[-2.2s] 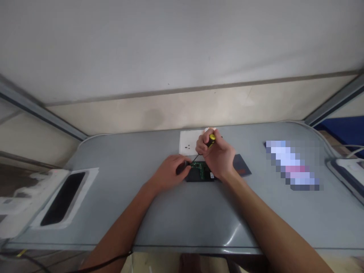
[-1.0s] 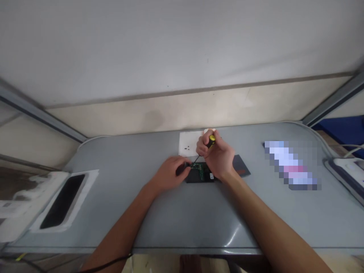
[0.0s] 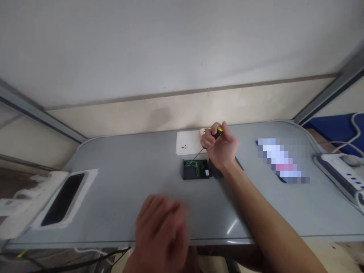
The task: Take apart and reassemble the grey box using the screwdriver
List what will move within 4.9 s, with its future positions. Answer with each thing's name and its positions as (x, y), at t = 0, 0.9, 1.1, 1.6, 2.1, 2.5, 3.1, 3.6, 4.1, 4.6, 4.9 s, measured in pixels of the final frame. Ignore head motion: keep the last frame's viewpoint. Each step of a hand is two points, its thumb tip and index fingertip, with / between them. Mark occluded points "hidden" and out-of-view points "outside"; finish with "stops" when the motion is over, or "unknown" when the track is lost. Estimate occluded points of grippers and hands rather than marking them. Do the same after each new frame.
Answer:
black and yellow screwdriver: (215, 136) (228, 131) (229, 131) (231, 130) (215, 138) (208, 140) (204, 145) (203, 168) (212, 171) (215, 184) (215, 200)
green circuit board: (198, 168) (198, 168) (198, 168) (198, 168) (198, 168) (198, 168) (198, 168) (193, 167) (199, 164) (200, 175) (201, 192)
right hand: (224, 119)/(217, 136) (239, 113)/(232, 129) (238, 116)/(233, 128) (239, 115)/(234, 128) (217, 124)/(215, 139) (210, 127)/(210, 140) (196, 146)/(197, 148) (196, 180)/(197, 168) (205, 175)/(205, 168) (208, 190)/(208, 182) (209, 209)/(209, 198)

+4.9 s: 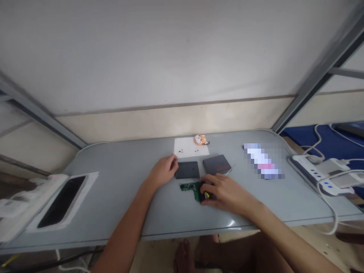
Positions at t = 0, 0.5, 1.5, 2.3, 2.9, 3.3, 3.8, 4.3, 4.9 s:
black and yellow screwdriver: (209, 196) (219, 167) (205, 155) (208, 155) (213, 152) (210, 154) stops
right hand: (204, 203)/(204, 195) (215, 171)/(213, 164) (201, 156)/(200, 157) (204, 155)/(204, 158) (208, 154)/(208, 156) (206, 155)/(205, 157) stops

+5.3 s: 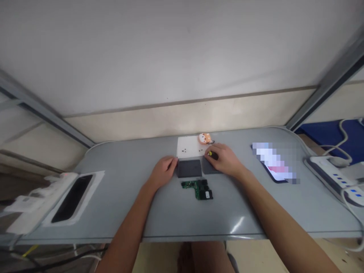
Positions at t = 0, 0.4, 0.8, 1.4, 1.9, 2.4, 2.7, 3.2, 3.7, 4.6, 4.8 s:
black and yellow screwdriver: (213, 155) (214, 153) (215, 152) (218, 152) (215, 155) (215, 155) (214, 154) (217, 153) (215, 153) (217, 154) (221, 162)
left hand: (177, 159)/(174, 169) (177, 159)/(175, 169) (179, 161)/(174, 170) (180, 164)/(179, 168) (178, 161)/(178, 167) (177, 164)/(179, 164) stops

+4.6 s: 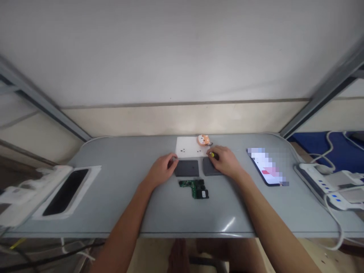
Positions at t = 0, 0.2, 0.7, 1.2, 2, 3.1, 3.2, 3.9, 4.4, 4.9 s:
black and yellow screwdriver: (214, 155) (218, 163) (211, 196) (201, 166) (201, 167) (219, 147) (219, 147) (220, 143) (220, 143) (212, 149)
green circuit board: (196, 188) (196, 188) (197, 189) (190, 164) (190, 166) stops
left hand: (177, 160)/(178, 161) (174, 157)/(177, 161) (174, 161)/(176, 160) (174, 165)/(177, 163) (172, 163)/(176, 160) (194, 174)/(195, 159) (194, 174)/(195, 159) (192, 174)/(193, 159) (187, 167)/(189, 159) (187, 165)/(186, 165)
right hand: (211, 154)/(208, 155) (208, 163)/(207, 160) (201, 200)/(200, 187) (193, 171)/(192, 164) (196, 170)/(192, 163) (227, 136)/(219, 145) (228, 136)/(220, 145) (227, 135)/(221, 143) (229, 134)/(222, 142) (220, 137)/(212, 147)

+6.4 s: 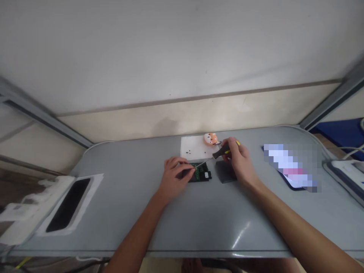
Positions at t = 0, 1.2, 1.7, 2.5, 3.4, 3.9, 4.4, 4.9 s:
black and yellow screwdriver: (221, 152) (218, 157) (209, 149) (214, 150) (217, 149) stops
left hand: (192, 168)/(193, 169) (199, 179)/(202, 173) stops
right hand: (229, 137)/(223, 149) (216, 147)/(216, 153) (202, 142)/(204, 147) (213, 140)/(214, 146) (214, 139)/(218, 145) (215, 136)/(220, 144) (216, 135)/(220, 144) (218, 134)/(219, 144)

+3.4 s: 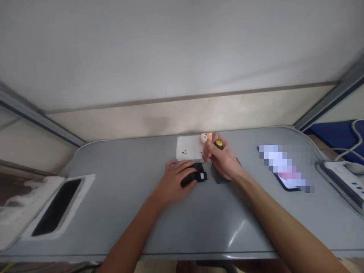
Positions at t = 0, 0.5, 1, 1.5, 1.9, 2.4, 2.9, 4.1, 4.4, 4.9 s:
black and yellow screwdriver: (213, 150) (213, 149) (216, 150) (215, 149) (215, 149) (212, 147) (211, 147) (217, 139) (207, 146) (207, 147)
left hand: (195, 179)/(199, 173) (195, 179)/(198, 172) (194, 179)/(198, 172) (194, 179)/(198, 172) (194, 179)/(198, 173) (194, 179)/(197, 173) (195, 179)/(198, 174) (182, 167)/(185, 163) (184, 166)/(184, 163) (182, 165)/(183, 166)
right hand: (210, 140)/(214, 146) (211, 137)/(216, 145) (212, 135)/(216, 145) (214, 135)/(215, 145) (212, 135)/(214, 144) (217, 133)/(210, 143) (217, 132)/(208, 140) (221, 131)/(221, 133) (214, 136)/(212, 138) (214, 137)/(211, 138)

